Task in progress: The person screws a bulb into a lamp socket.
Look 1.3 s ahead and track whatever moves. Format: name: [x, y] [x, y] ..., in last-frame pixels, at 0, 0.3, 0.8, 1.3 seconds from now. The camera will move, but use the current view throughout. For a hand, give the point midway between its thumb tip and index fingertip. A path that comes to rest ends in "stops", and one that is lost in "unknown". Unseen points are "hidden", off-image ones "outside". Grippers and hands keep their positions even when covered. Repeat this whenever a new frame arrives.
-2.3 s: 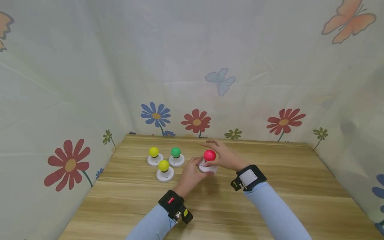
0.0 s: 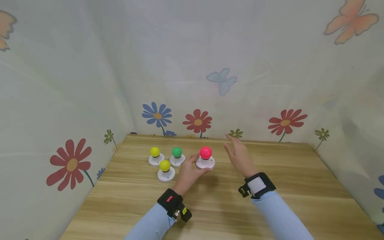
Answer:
red light bulb: [206, 153] [204, 153] [203, 139] [202, 151]
white round lamp socket: [205, 163] [204, 163] [203, 148] [202, 160]
left hand: [208, 159] [207, 159] [206, 146] [205, 158]
right hand: [226, 140] [237, 165] [238, 177] [236, 177]

